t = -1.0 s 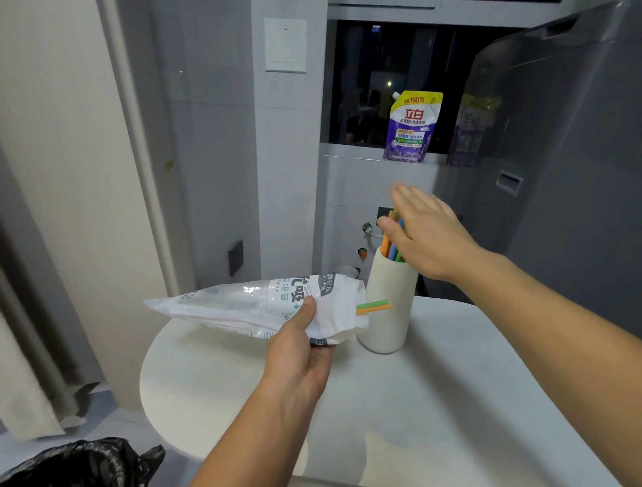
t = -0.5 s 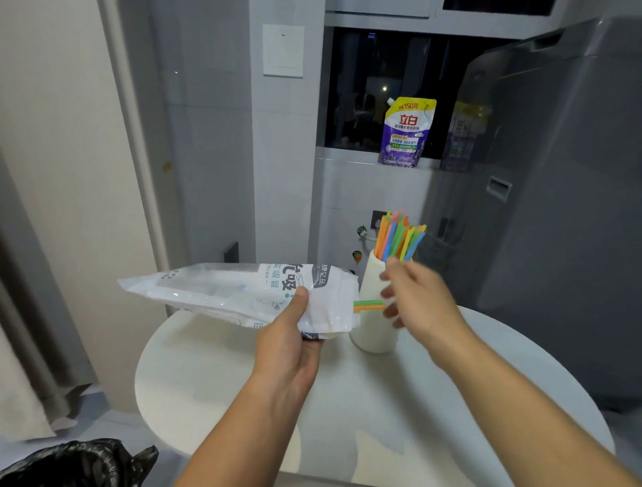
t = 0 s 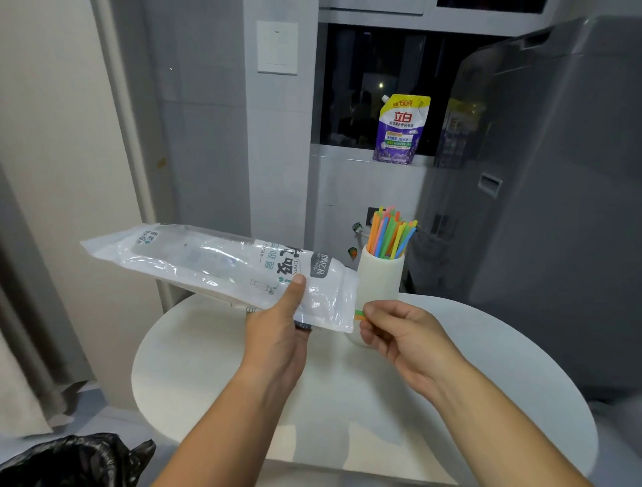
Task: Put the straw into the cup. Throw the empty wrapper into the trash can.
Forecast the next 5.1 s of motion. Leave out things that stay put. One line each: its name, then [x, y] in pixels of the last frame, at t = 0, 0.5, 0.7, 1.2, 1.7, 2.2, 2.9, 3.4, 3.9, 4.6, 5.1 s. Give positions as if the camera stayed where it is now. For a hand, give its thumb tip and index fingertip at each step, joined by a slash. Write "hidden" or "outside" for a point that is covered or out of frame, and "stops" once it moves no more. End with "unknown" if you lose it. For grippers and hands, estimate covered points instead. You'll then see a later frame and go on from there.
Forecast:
clear plastic straw wrapper: [231, 271] [226, 277] [225, 278] [225, 296] [238, 295] [238, 294] [238, 294] [238, 293] [240, 293] [248, 283] [257, 284]
green and orange straw pair: [359, 315] [358, 301] [359, 298] [461, 226] [462, 189] [438, 183] [426, 179] [406, 181] [387, 230] hidden hidden
left hand: [305, 278]/[295, 260] [301, 275]/[290, 254] [302, 277]/[290, 256] [289, 284]/[278, 272] [299, 288]/[287, 275] [298, 286]/[286, 274] [298, 287]/[285, 274] [298, 287]/[285, 274] [300, 286]/[288, 273] [316, 286]/[304, 264] [327, 290]/[319, 269]
right hand: [364, 312]/[361, 312] [371, 295]/[368, 292] [374, 290]/[365, 291] [495, 204]/[486, 211] [469, 166]/[467, 168] [439, 156]/[441, 155] [423, 146]/[427, 150] [399, 148]/[411, 156] [372, 210]/[391, 219] [385, 213]/[382, 207] [374, 239]/[358, 258]

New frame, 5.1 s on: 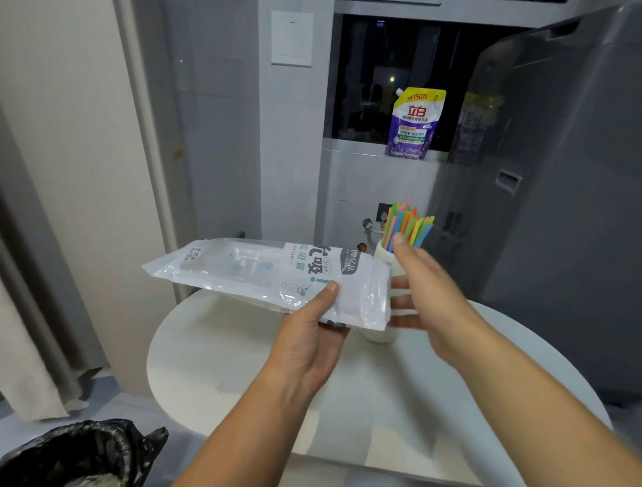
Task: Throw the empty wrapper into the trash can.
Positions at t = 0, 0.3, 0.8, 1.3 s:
clear plastic straw wrapper: [273, 277] [283, 279] [238, 311] outside
left hand: [343, 286]/[334, 264] [344, 287]/[342, 275] [250, 307]/[281, 300] outside
right hand: [393, 235]/[375, 254] [378, 270]/[368, 274] [339, 322]/[341, 306] [136, 453]/[157, 440]

